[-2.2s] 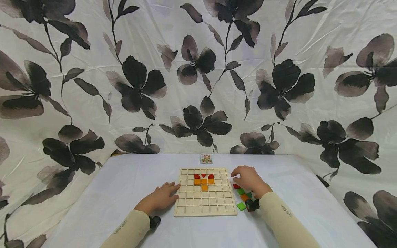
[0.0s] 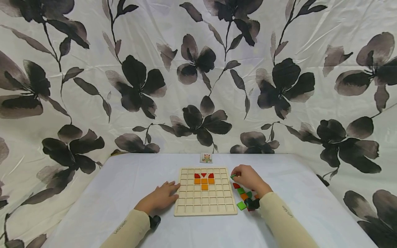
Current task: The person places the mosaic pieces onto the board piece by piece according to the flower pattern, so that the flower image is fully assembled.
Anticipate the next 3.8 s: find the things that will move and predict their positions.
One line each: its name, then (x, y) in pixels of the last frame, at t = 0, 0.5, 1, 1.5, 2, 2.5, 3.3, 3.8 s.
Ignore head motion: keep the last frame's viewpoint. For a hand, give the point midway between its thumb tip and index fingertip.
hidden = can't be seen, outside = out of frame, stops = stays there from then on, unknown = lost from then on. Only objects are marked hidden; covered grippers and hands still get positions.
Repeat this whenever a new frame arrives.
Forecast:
dark green quarter-circle tile: (233, 178) (219, 181) (214, 186) stops
right hand: (226, 177) (213, 178) (207, 180) (205, 182) (205, 183) (206, 185) (223, 179) (240, 189)

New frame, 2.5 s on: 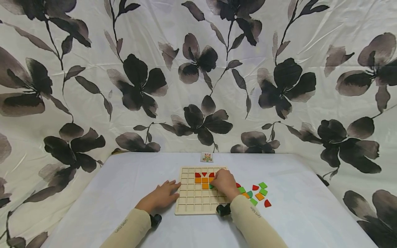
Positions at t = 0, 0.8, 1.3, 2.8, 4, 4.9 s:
dark green quarter-circle tile: (250, 194) (250, 194) (250, 194) (246, 194) (205, 185) (197, 186)
right hand: (206, 184) (223, 178) (241, 188) (237, 198) (198, 185) (193, 186)

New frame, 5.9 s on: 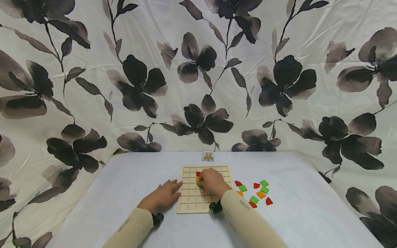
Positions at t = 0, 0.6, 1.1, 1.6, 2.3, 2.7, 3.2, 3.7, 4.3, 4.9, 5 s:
light green square tile: (243, 188) (243, 188) (243, 188) (243, 188) (228, 187) (213, 191) (208, 192) stops
right hand: (194, 182) (213, 175) (233, 183) (236, 189) (220, 187) (206, 191) (202, 192) (202, 191) (210, 188) (226, 181) (228, 181)

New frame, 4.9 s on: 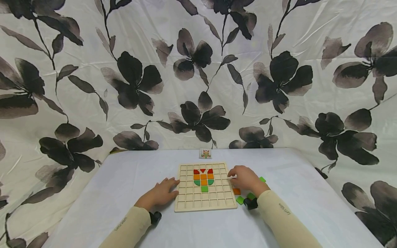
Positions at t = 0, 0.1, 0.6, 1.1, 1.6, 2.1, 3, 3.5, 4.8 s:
red quarter-circle tile: (235, 180) (235, 180) (235, 179) (234, 180) (226, 179) (215, 184) (212, 189) stops
right hand: (223, 178) (225, 178) (229, 180) (228, 179) (219, 178) (208, 182) (205, 187) (210, 184) (246, 183)

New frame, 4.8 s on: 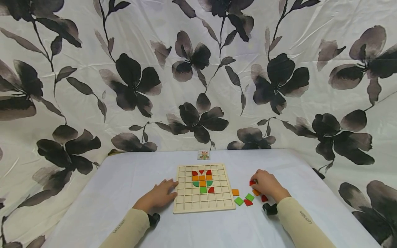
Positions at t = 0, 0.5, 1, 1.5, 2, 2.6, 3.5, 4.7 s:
red quarter-circle tile: (252, 183) (249, 186) (242, 180) (229, 179) (214, 180) (201, 186) (195, 191) (196, 191)
right hand: (244, 184) (244, 185) (235, 182) (221, 180) (207, 180) (194, 185) (189, 189) (229, 187)

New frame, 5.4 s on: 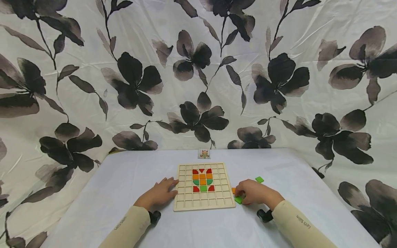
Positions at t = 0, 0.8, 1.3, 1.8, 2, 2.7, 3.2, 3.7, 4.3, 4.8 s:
light green square tile: (239, 199) (231, 193) (220, 189) stops
light green square tile: (250, 196) (250, 196) (250, 196) (250, 196) (250, 196) (250, 196) (250, 196) (250, 196) (246, 190) (232, 184)
right hand: (233, 199) (224, 193) (214, 188) (212, 188) (212, 189) (221, 183) (237, 189) (244, 196) (239, 191) (224, 185)

